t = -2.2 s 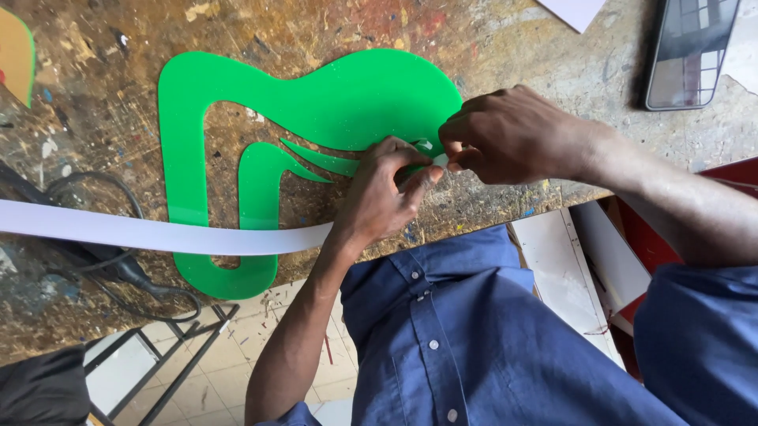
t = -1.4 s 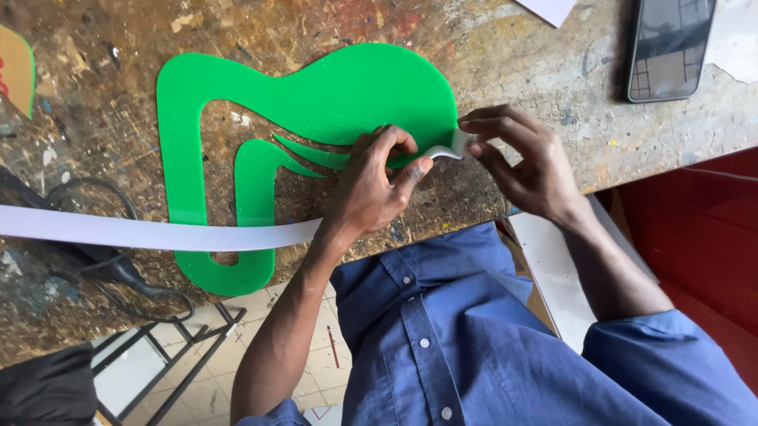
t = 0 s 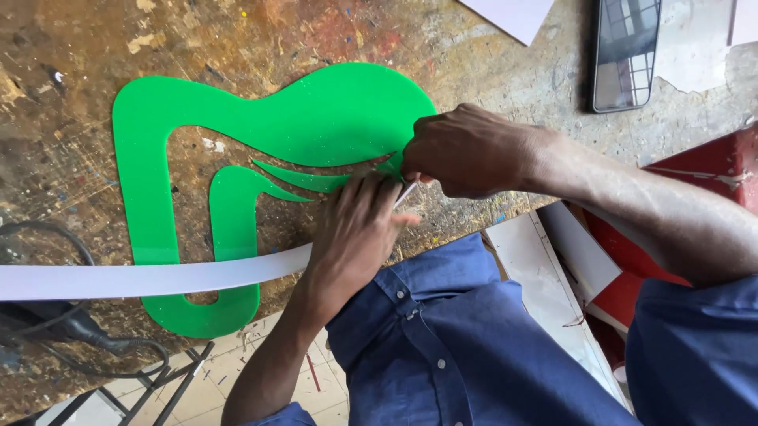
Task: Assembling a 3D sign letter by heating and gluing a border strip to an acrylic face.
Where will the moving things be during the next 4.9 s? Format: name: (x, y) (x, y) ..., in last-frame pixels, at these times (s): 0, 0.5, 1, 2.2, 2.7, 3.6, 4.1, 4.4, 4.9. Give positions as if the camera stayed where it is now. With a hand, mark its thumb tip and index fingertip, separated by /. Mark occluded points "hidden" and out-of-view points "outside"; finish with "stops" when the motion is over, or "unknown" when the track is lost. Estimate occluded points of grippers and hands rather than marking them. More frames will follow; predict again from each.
long white border strip: (219, 275) (216, 273) (203, 224) (211, 227) (220, 217) (232, 222) (223, 201) (218, 201) (217, 186)
left hand: (413, 218)/(394, 191) (355, 230)/(370, 207) (358, 207)/(371, 195) (394, 181)/(398, 180) (402, 173)/(397, 181) (367, 200)/(380, 174) (313, 193)/(329, 190) (343, 190)/(351, 192) (351, 188)/(350, 202)
right hand: (439, 168)/(417, 180) (444, 161)/(419, 181) (443, 162)/(416, 181) (420, 174)/(419, 180) (421, 172)/(428, 181) (429, 162)/(412, 171) (450, 161)/(388, 182) (444, 163)/(391, 182) (440, 166)/(391, 179)

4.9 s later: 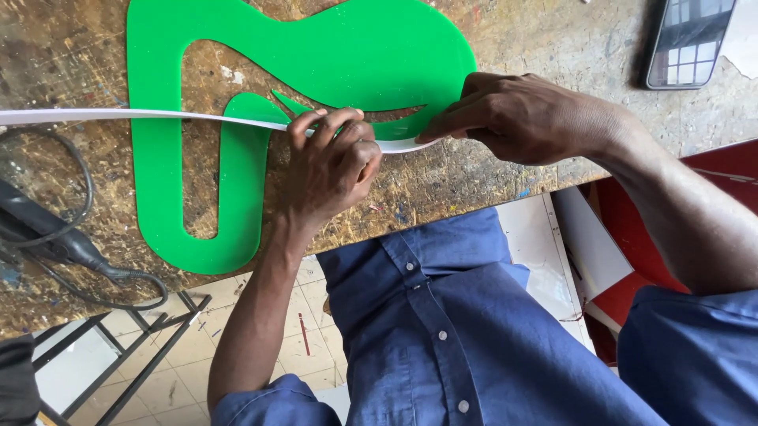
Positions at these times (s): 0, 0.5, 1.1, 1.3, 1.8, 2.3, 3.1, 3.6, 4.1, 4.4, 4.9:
long white border strip: (233, 121) (234, 121) (227, 120) (215, 119) (223, 119) (209, 120) (239, 115) (259, 121) (263, 124) stops
small white glue bottle: hidden hidden hidden hidden hidden outside outside (425, 41) (421, 38) (422, 36) (428, 32)
left hand: (372, 144)/(370, 156) (371, 142)/(380, 158) (386, 143)/(376, 162) (382, 142)/(375, 164) (384, 150)/(377, 161) (380, 148)/(373, 164) (376, 155)/(382, 161) (385, 162)/(382, 159) stops
right hand: (469, 130)/(416, 138) (479, 127)/(417, 137) (457, 144)/(418, 138) (459, 151)/(421, 137) (421, 132)/(426, 129) outside (455, 35)/outside (417, 63)/(419, 54) (411, 69)/(411, 56) (413, 68)/(408, 52) (412, 66)/(423, 57)

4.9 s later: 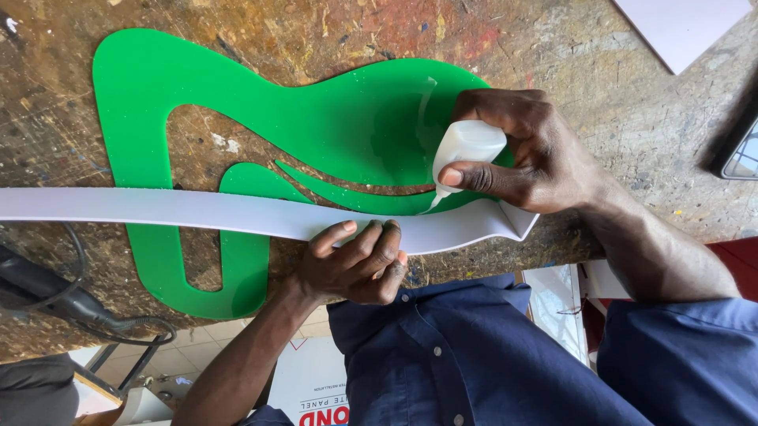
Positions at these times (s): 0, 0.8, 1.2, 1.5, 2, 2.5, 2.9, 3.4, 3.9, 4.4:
long white border strip: (268, 215) (274, 219) (273, 222) (274, 222) (265, 215) (239, 224) (230, 230) (229, 239) (207, 256) (223, 244)
small white glue bottle: (467, 149) (480, 145) (471, 153) (480, 145) (493, 94) (487, 133) (492, 151) (510, 134) (518, 138) (518, 138)
left hand: (401, 256)/(399, 262) (402, 254)/(398, 263) (404, 253)/(399, 262) (404, 250)/(398, 262) (404, 240)/(399, 257) (397, 225)/(400, 251) (404, 232)/(406, 257) (399, 230)/(406, 259) (403, 247)/(407, 257) (408, 256)/(405, 257)
right hand: (442, 177)/(456, 155) (452, 163)/(450, 135) (448, 174)/(449, 145) (457, 162)/(456, 135) (492, 103)/(497, 64) (441, 135)/(466, 88) (446, 147)/(462, 105) (457, 118)/(488, 64) (517, 233)/(515, 218) (453, 254)/(454, 250)

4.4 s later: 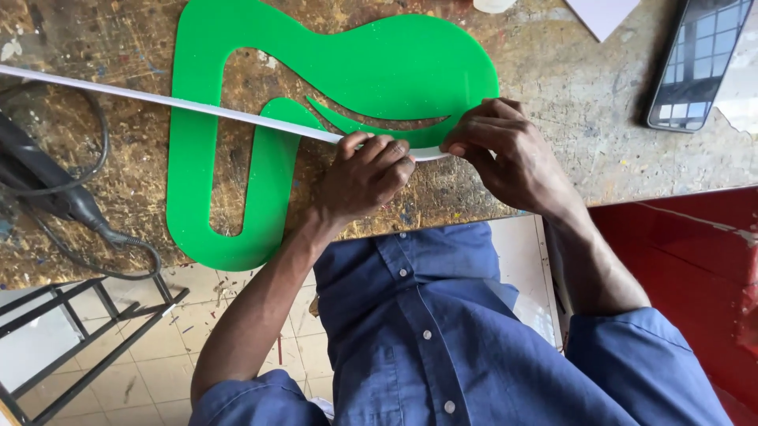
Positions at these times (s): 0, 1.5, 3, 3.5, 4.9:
long white border strip: (255, 120) (290, 109) (280, 116) (277, 91) (290, 90)
left hand: (408, 164)/(405, 168) (395, 126)/(401, 128) (377, 140)/(384, 136) (308, 107)/(315, 94) (366, 117)/(350, 131)
right hand: (448, 147)/(448, 150) (476, 89)/(476, 87) (435, 116)/(428, 126) (430, 124)/(398, 126) (429, 120)/(405, 111)

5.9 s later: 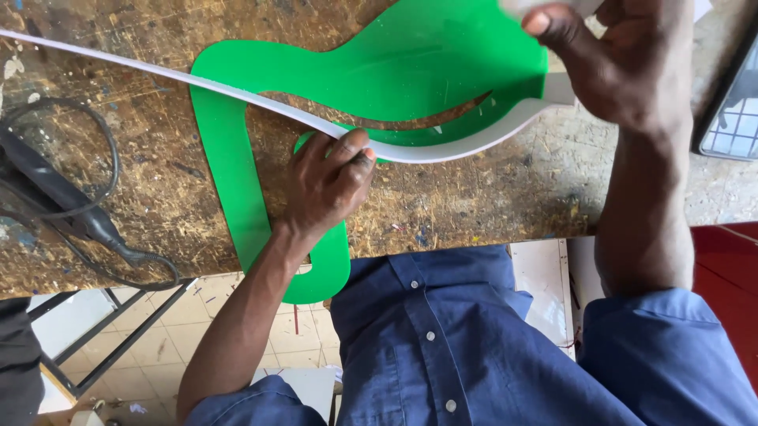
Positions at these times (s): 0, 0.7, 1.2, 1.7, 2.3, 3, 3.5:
long white border strip: (302, 117) (314, 128) (315, 130) (322, 138) (323, 139) (324, 137) (322, 129)
small white glue bottle: (547, 6) (457, 97) (454, 106) (459, 104) (481, 95) (512, 73) (587, 6)
left hand: (370, 148)/(365, 162) (374, 170)/(376, 161) (378, 174)/(374, 170) (379, 181)/(373, 178) (380, 184)/(376, 177) (379, 176)/(374, 172) (372, 165)/(378, 159)
right hand: (531, 14)/outside (435, 119)/(442, 88) (429, 133)/(439, 94) (433, 127)/(438, 96) (448, 117)/(464, 86) (474, 91)/(497, 72) (571, 12)/outside

